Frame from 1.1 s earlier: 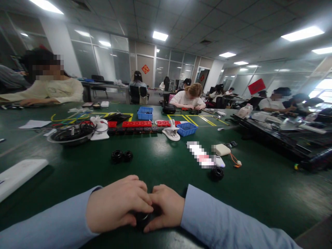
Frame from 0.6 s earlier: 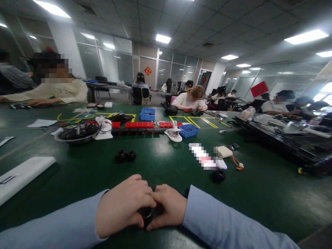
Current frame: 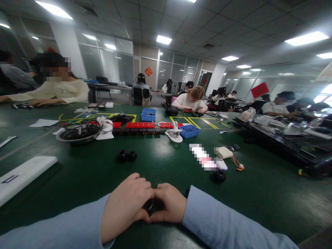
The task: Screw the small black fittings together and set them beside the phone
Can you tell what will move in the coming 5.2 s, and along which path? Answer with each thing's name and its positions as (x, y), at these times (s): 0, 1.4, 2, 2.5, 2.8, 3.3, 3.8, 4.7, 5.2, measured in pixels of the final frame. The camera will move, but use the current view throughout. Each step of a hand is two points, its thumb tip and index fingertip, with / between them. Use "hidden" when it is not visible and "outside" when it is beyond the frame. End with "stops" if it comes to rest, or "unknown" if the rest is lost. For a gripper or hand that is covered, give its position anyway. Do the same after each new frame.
small black threaded fitting: (151, 205) (152, 197) (149, 201) (147, 216) (147, 217) (150, 210) (152, 198) (154, 194) (150, 198)
left hand: (148, 222)/(149, 205) (156, 205)/(147, 190) (143, 211)/(154, 193) (138, 228)/(159, 214) (139, 226)/(158, 215) (143, 221)/(150, 208) (150, 208)/(148, 194) (155, 202)/(146, 190) (150, 213)/(150, 192)
right hand: (146, 226)/(151, 203) (146, 217)/(152, 199) (147, 223)/(150, 200) unknown

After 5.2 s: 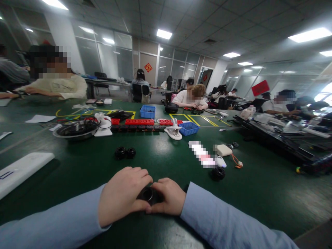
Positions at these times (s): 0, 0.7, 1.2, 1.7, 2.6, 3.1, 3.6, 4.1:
small black threaded fitting: (149, 194) (145, 215) (146, 218) (147, 213) (151, 198) (152, 195) (150, 197) (149, 209)
left hand: (149, 210)/(149, 188) (133, 222)/(155, 218) (138, 225)/(156, 216) (139, 229)/(149, 212) (149, 211)/(146, 195) (152, 207)/(145, 192) (156, 210)/(154, 182) (150, 223)/(159, 207)
right hand: (145, 216)/(150, 195) (147, 232)/(147, 206) (148, 236)/(148, 210) (146, 235)/(145, 207) (145, 218)/(153, 198) (145, 215)/(152, 197) (145, 220)/(150, 198) (146, 239)/(140, 205)

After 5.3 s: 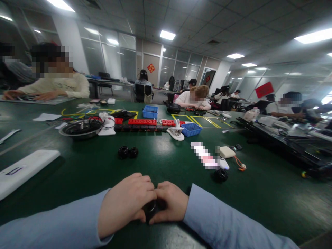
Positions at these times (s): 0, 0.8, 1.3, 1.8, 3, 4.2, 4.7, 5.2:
small black threaded fitting: (151, 208) (154, 198) (155, 197) (153, 196) (150, 214) (155, 192) (155, 188) (156, 187)
left hand: (147, 224)/(152, 205) (152, 214)/(147, 194) (154, 208)/(146, 192) (157, 206)/(146, 190) (143, 223)/(157, 212) (152, 205)/(148, 189) (156, 197)/(149, 182) (160, 198)/(149, 182)
right hand: (148, 228)/(148, 203) (148, 219)/(156, 200) (147, 217)/(155, 198) (147, 215)/(155, 198) (150, 232)/(147, 206) (146, 210)/(154, 195) (151, 201)/(155, 191) (151, 201)/(154, 190)

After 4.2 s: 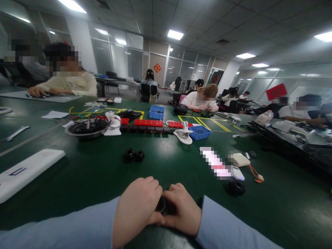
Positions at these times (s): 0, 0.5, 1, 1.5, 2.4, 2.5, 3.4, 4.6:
small black threaded fitting: (163, 205) (163, 198) (164, 198) (165, 198) (165, 197) (162, 200) (161, 210) (162, 190)
left hand: (160, 221)/(155, 200) (165, 211)/(156, 191) (168, 212)/(156, 191) (169, 209)/(156, 191) (179, 205)/(156, 191) (180, 211)/(157, 191) (154, 222)/(171, 205) (164, 197)/(154, 188)
right hand: (153, 225)/(161, 207) (158, 214)/(162, 201) (158, 214)/(161, 201) (158, 214)/(160, 200) (158, 217)/(164, 203) (159, 219)/(164, 206) (160, 233)/(159, 207) (155, 205)/(160, 193)

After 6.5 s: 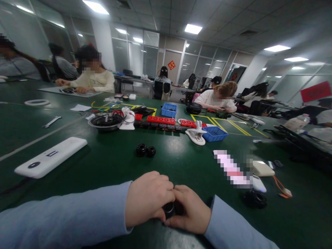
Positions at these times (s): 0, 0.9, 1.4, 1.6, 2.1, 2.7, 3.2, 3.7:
small black threaded fitting: (171, 209) (172, 195) (173, 195) (171, 194) (168, 206) (168, 213) (169, 211) (169, 208)
left hand: (165, 223)/(167, 204) (175, 206)/(164, 188) (175, 205)/(165, 189) (175, 207)/(164, 189) (164, 222)/(182, 195) (161, 218)/(173, 208) (163, 224)/(167, 207) (167, 230)/(163, 200)
right hand: (163, 227)/(165, 205) (164, 208)/(169, 198) (165, 210)/(170, 198) (164, 210)/(170, 199) (165, 225)/(162, 199) (165, 234)/(162, 208) (164, 236)/(165, 208) (162, 230)/(168, 206)

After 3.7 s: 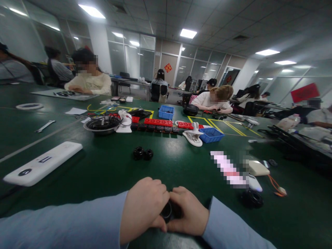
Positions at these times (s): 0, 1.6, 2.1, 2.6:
small black threaded fitting: (168, 211) (167, 223) (165, 230) (166, 225)
left hand: (165, 234)/(161, 204) (164, 237)/(179, 226) (155, 242)/(175, 228) (160, 243)/(170, 222)

